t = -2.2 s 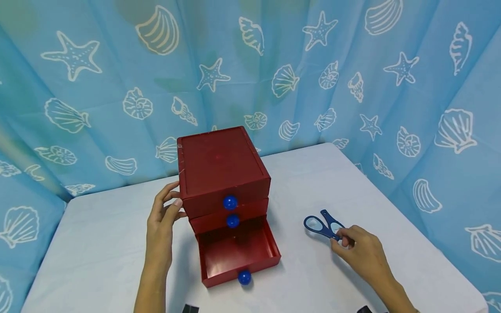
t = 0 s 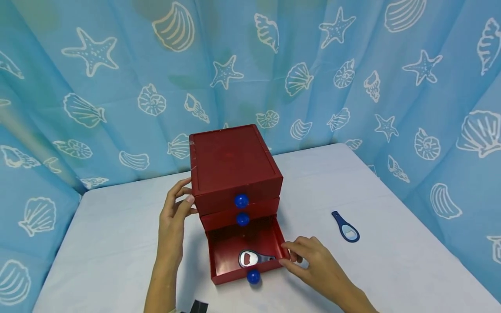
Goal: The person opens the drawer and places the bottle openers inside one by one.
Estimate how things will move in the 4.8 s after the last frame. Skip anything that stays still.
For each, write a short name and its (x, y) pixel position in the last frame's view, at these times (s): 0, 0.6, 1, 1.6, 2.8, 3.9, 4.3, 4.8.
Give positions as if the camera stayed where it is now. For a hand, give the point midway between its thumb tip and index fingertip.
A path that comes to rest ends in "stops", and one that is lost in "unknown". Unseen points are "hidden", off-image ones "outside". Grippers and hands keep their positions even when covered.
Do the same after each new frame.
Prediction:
blue bottle opener: (346, 228) (346, 228) (346, 228) (347, 228) (347, 225) (314, 236) (301, 239) (288, 241)
right hand: (284, 251) (320, 243) (338, 240) (352, 235) (352, 234) (323, 244) (310, 247) (299, 249)

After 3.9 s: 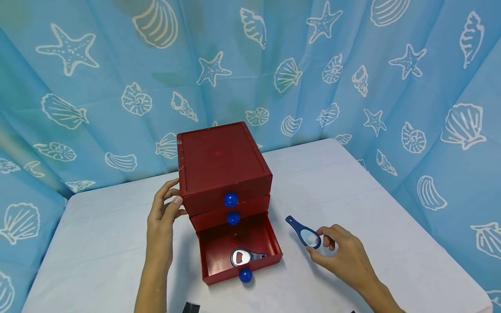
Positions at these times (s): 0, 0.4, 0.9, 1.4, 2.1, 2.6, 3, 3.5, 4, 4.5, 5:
blue bottle opener: (304, 233) (290, 237) (277, 239) (267, 238) (253, 240) (253, 240) (253, 240) (253, 240) hidden hidden hidden
red drawer with blue knob: (239, 251) (239, 251) (239, 251) (239, 251) (239, 251) (239, 251) (241, 249) (237, 240) (235, 234) stops
right hand: (313, 240) (301, 243) (290, 246) (281, 244) (279, 245) (285, 246) (282, 241) (279, 232) (275, 224) (273, 221) (272, 219)

